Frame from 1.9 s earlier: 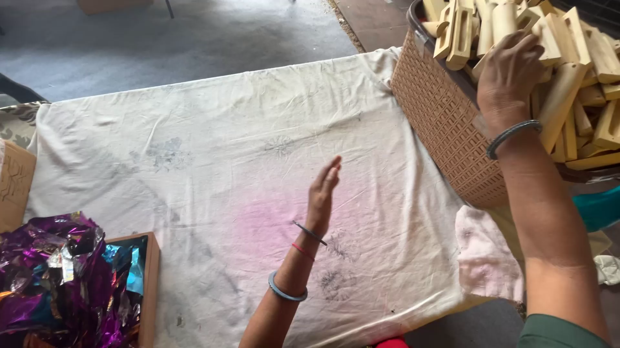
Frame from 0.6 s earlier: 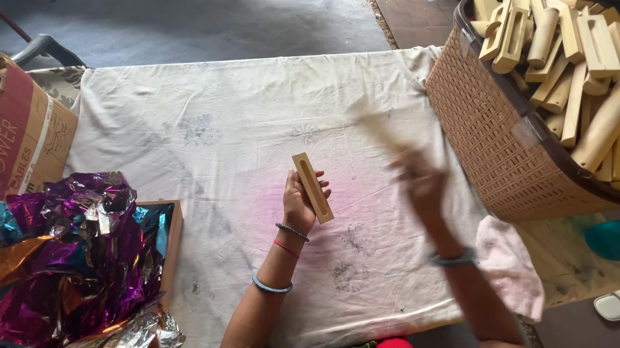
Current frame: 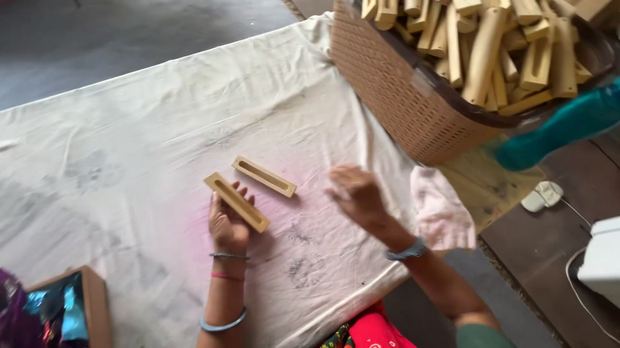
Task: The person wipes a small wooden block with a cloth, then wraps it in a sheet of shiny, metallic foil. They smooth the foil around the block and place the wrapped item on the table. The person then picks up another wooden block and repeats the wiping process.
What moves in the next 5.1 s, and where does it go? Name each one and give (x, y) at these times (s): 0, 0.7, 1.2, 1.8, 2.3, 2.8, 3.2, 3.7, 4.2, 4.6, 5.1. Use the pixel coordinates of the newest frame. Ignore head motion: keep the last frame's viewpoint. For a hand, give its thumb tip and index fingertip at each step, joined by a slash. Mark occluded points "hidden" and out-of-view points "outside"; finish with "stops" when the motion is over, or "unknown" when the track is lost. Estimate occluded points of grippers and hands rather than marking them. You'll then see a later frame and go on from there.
slotted wooden block: (236, 202) (226, 184) (206, 196) (233, 231) (226, 209) (219, 189) (218, 173) (227, 188) (208, 207) (205, 212) (201, 219)
pale pink cloth: (441, 210) (212, 227) (202, 232) (174, 186) (178, 207) (201, 240) (196, 235) (238, 185) (203, 253) (185, 211) (272, 267)
left hand: (213, 194)/(228, 183) (209, 195)/(233, 177) (193, 197)/(206, 186) (192, 196)/(214, 171) (180, 203)/(219, 175) (205, 196)/(225, 179) (198, 199)/(226, 178) (221, 194)/(245, 194) (182, 208)/(203, 185) (211, 198)/(223, 178) (164, 205)/(178, 189)
right hand: (323, 190)/(326, 175) (235, 229)/(224, 213) (228, 232)/(218, 217) (199, 177)/(186, 158) (200, 198)/(192, 184) (215, 234)/(209, 213) (211, 214)/(196, 191) (232, 124)/(221, 122) (230, 240)/(216, 223) (216, 208)/(196, 189) (260, 241)/(260, 238)

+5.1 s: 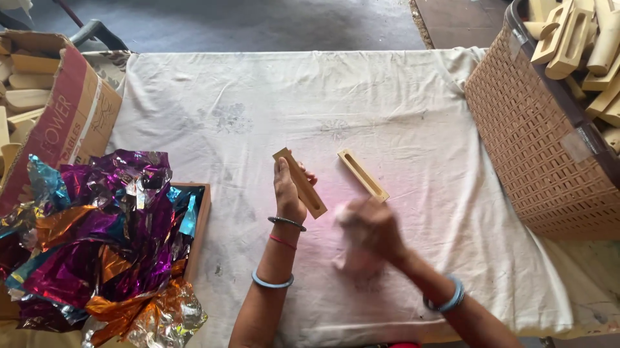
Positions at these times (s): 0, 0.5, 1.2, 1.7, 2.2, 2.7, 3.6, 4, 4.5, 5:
slotted wooden block: (300, 183) (318, 191) (303, 187) (315, 198) (322, 200) (331, 204) (329, 202) (328, 200) (328, 202) (324, 205)
slotted wooden block: (363, 175) (348, 170) (311, 187) (329, 184) (340, 170) (341, 171) (336, 170) (334, 169) (326, 171) (339, 181)
pale pink cloth: (356, 242) (360, 218) (324, 253) (359, 238) (367, 202) (345, 182) (361, 186) (366, 195) (334, 168) (360, 186)
left hand: (280, 159)/(292, 152) (312, 172)/(295, 152) (293, 165)/(315, 165) (287, 163)/(301, 158) (303, 167)/(316, 164) (314, 174)/(321, 169) (311, 173)/(320, 168) (309, 172)/(318, 166) (311, 173)/(320, 167) (311, 167)/(330, 169)
right hand: (344, 220)/(344, 218) (355, 193)/(359, 180) (327, 232)/(321, 216) (357, 195)/(349, 183) (371, 162)/(368, 157) (338, 171)/(335, 165) (361, 167)/(362, 163) (368, 198)/(366, 180) (336, 176)/(326, 172) (352, 194)/(352, 173)

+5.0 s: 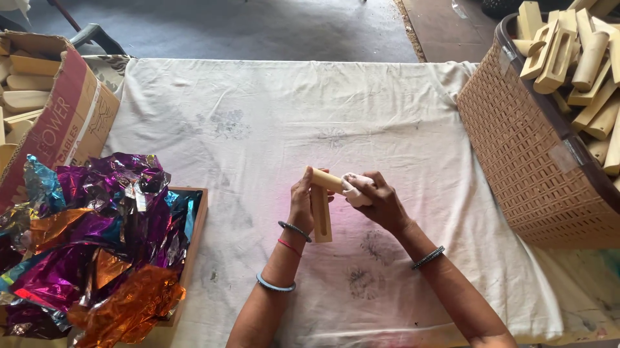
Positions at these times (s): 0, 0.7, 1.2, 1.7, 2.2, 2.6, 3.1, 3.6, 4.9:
slotted wooden block: (321, 208) (330, 222) (332, 223) (332, 225) (336, 214) (324, 195) (317, 207) hidden (338, 222)
slotted wooden block: (336, 184) (328, 181) (333, 192) (335, 195) (327, 200) (318, 201) (325, 209) (325, 206) (331, 226)
pale pink cloth: (356, 189) (330, 192) (339, 174) (336, 160) (353, 174) (344, 216) (371, 193) (327, 194) (363, 205)
left hand: (308, 170)/(326, 173) (308, 175)/(334, 175) (319, 179)/(344, 192) (316, 180)/(342, 177) (335, 180)/(334, 170) (299, 168)/(317, 162) (315, 176)/(329, 169) (303, 175)/(333, 166) (346, 223)/(352, 223)
right hand: (348, 198)/(349, 177) (325, 204)/(323, 181) (336, 177)/(338, 172) (333, 170)/(331, 149) (349, 177)/(345, 172) (332, 230)/(332, 223) (359, 197)/(372, 189) (322, 214)/(322, 194) (351, 224)/(339, 180)

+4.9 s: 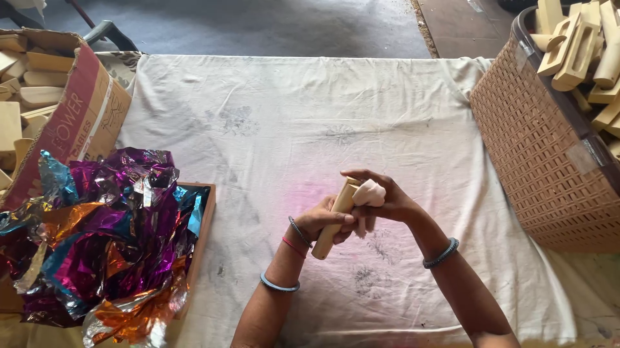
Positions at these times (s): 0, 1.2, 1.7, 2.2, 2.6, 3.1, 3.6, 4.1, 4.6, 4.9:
slotted wooden block: (342, 215) hidden hidden hidden (318, 180) (315, 183) stops
slotted wooden block: (335, 218) (328, 185) (334, 202) (318, 188) (313, 183) (325, 195) (321, 186) (323, 189) (324, 197) (321, 190)
pale pink cloth: (367, 198) (321, 185) (322, 164) (356, 200) (314, 222) (319, 193) (336, 212) (355, 197) (319, 169) (361, 210)
left hand: (351, 216)/(357, 216) (324, 170)/(334, 166) (317, 170)/(343, 175) (299, 166)/(324, 170) (300, 167)/(316, 168) (306, 173)/(331, 168) (301, 167)/(322, 167) (305, 163)/(328, 165) (309, 165)/(330, 161) (304, 164)/(330, 166)
right hand: (356, 217)/(343, 174) (318, 186)/(316, 169) (324, 168)/(323, 146) (345, 219)/(342, 209) (317, 226)/(317, 200) (322, 195)/(325, 173) (323, 226)/(334, 203) (349, 202)/(363, 184) (318, 171)/(319, 156) (372, 213)/(371, 205)

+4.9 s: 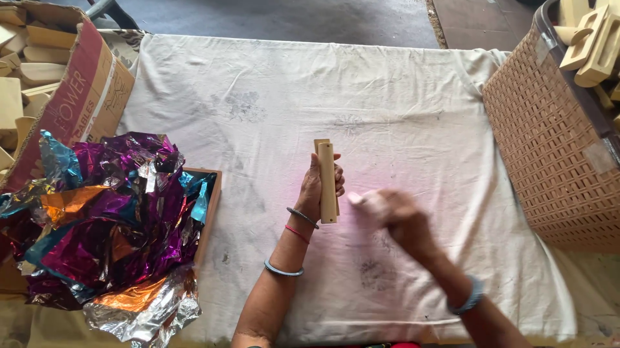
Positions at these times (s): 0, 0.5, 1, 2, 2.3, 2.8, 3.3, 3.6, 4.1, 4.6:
slotted wooden block: (327, 182) (342, 188) (339, 188) (342, 168) (327, 170) (338, 176) (341, 179) (357, 181) (375, 199) (351, 185)
pale pink cloth: (371, 205) (440, 208) (440, 208) (440, 208) (440, 208) (396, 188) (342, 171) (368, 143) (499, 218) (499, 218)
left hand: (311, 155)/(337, 158) (330, 164)/(355, 166) (343, 169)/(355, 177) (346, 167)/(350, 155) (332, 161)/(334, 164) (321, 162)/(347, 162) (319, 167)/(354, 164) (349, 174)/(362, 182) (381, 206)/(379, 204) (334, 194)/(336, 179)
right hand: (378, 208)/(377, 200) (338, 238)/(342, 165) (355, 192)/(363, 147) (366, 180)/(365, 176) (411, 193)/(436, 171) (397, 189)/(397, 180) (336, 172)/(335, 160) (363, 135)/(363, 139) (390, 186)/(392, 149) (366, 196)/(363, 177)

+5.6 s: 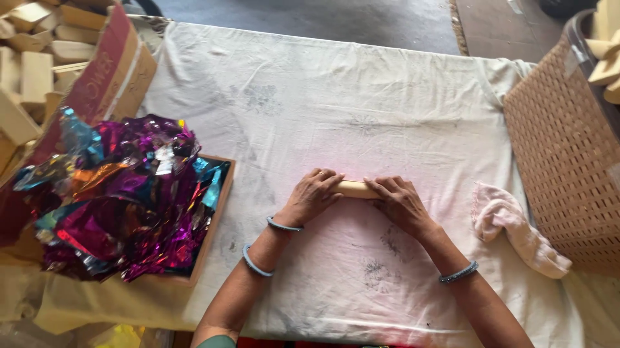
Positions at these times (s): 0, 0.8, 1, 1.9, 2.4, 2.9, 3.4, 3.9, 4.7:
slotted wooden block: (356, 189) (355, 196) (352, 194) (343, 199) (346, 204) (351, 209) (343, 204) stops
orange and silver foil sheet: (99, 177) (99, 177) (99, 177) (99, 177) (99, 177) (99, 177) (99, 177) (99, 177) (132, 224)
left hand: (341, 195)/(342, 173) (338, 204)/(340, 188) (333, 199)/(337, 185) (331, 210)/(336, 189) (330, 213)/(336, 186) (261, 290)/(261, 251) (79, 337)/(54, 328) (97, 187)/(59, 174) (108, 249)/(103, 237)
right hand: (372, 204)/(366, 176) (372, 211)/(367, 188) (368, 209)/(363, 183) (357, 213)/(354, 191) (358, 218)/(358, 188) (361, 221)/(364, 188) (377, 199)/(379, 173) (405, 172)/(417, 162) (170, 239)/(149, 221)

